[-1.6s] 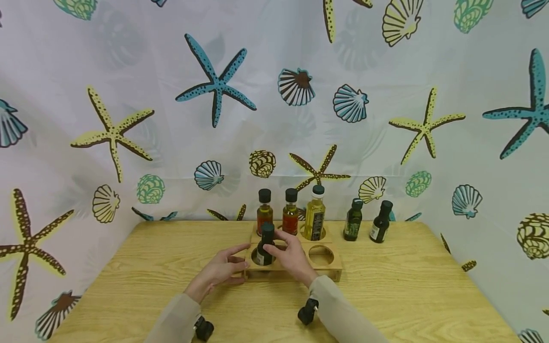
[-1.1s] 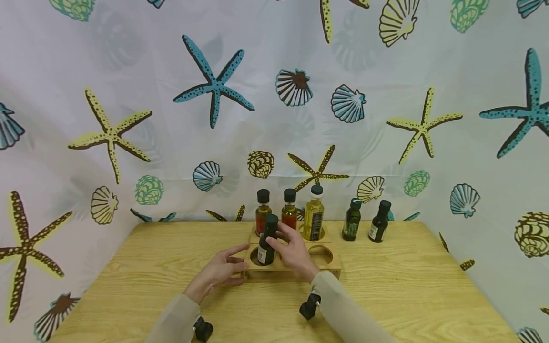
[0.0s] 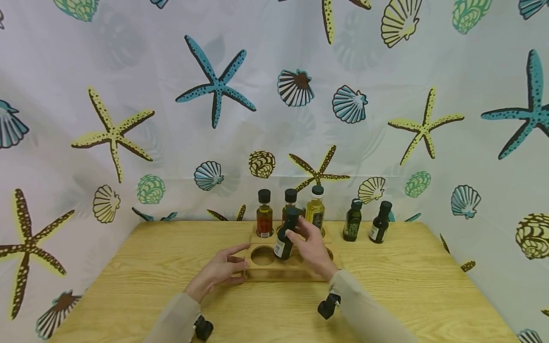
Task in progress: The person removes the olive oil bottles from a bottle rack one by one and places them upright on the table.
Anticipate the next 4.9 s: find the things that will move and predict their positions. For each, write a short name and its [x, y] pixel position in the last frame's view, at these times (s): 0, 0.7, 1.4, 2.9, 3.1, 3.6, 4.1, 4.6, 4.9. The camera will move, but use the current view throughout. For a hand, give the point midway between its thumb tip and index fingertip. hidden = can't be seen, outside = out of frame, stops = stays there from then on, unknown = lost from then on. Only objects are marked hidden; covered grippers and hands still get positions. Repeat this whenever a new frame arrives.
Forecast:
small dark bottle with white label: [287, 236] [304, 233] [322, 230] [362, 233] [366, 234] [376, 236] [387, 236] [400, 231] [403, 230]
right hand: [272, 217] [288, 214] [305, 211] [340, 213] [344, 214] [354, 216] [365, 216] [377, 211] [379, 211]

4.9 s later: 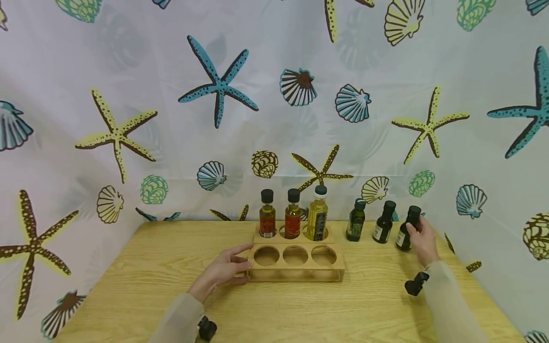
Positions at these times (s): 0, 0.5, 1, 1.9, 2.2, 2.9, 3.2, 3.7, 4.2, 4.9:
right hand: [383, 211] [386, 213] [389, 212] [393, 215] [393, 215] [391, 214] [384, 215] [368, 215] [348, 218] [331, 220]

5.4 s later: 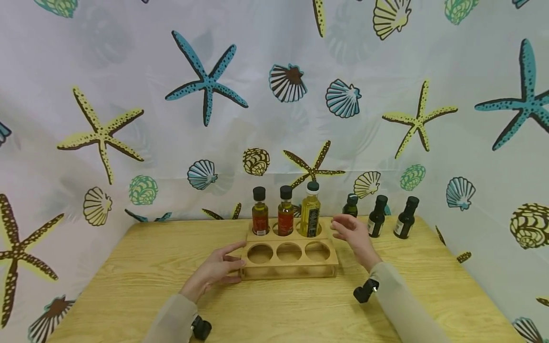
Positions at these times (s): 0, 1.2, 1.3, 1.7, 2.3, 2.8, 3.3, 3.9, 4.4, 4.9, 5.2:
yellow oil bottle with black label: [311, 212] [311, 212] [311, 212] [310, 213] [311, 212] [311, 213] [311, 212] [314, 209] [314, 206] [318, 202] [322, 202]
right hand: [313, 215] [299, 200] [299, 200] [296, 199] [295, 199] [294, 199] [294, 199] [298, 195] [300, 191] [306, 187] [308, 187]

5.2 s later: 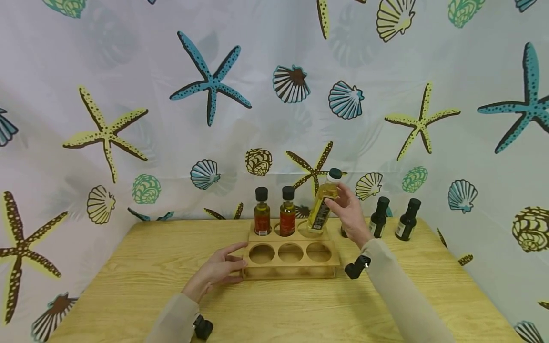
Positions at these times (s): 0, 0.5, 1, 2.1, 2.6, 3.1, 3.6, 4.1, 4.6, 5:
yellow oil bottle with black label: [323, 203] [331, 205] [343, 209] [357, 220] [361, 227] stops
right hand: [310, 188] [317, 190] [327, 193] [341, 202] [344, 208] [345, 210] [344, 212] [344, 212] [349, 214] [350, 216]

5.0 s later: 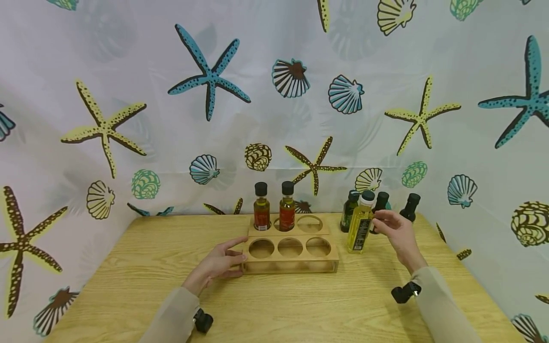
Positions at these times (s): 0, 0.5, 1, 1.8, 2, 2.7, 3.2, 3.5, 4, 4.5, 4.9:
right hand: [350, 212] [344, 216] [332, 219] [311, 222] [307, 220] [289, 218] [282, 210] [283, 203] [277, 196] [269, 198] [269, 200]

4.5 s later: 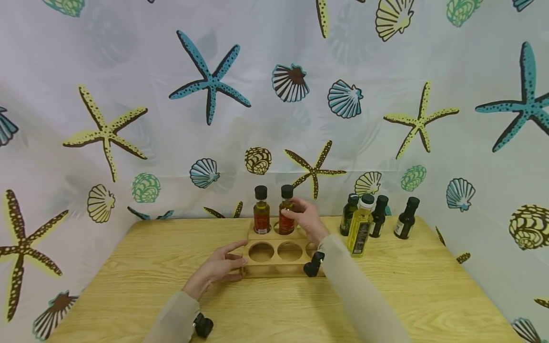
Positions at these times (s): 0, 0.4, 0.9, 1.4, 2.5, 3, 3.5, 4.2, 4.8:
oil bottle with red label: [287, 212] [287, 212] [288, 210] [290, 208] [296, 204] [303, 211] [311, 215] [328, 218] [344, 221]
right hand: [269, 201] [269, 203] [272, 199] [273, 196] [282, 191] [288, 196] [293, 199] [307, 202] [322, 203]

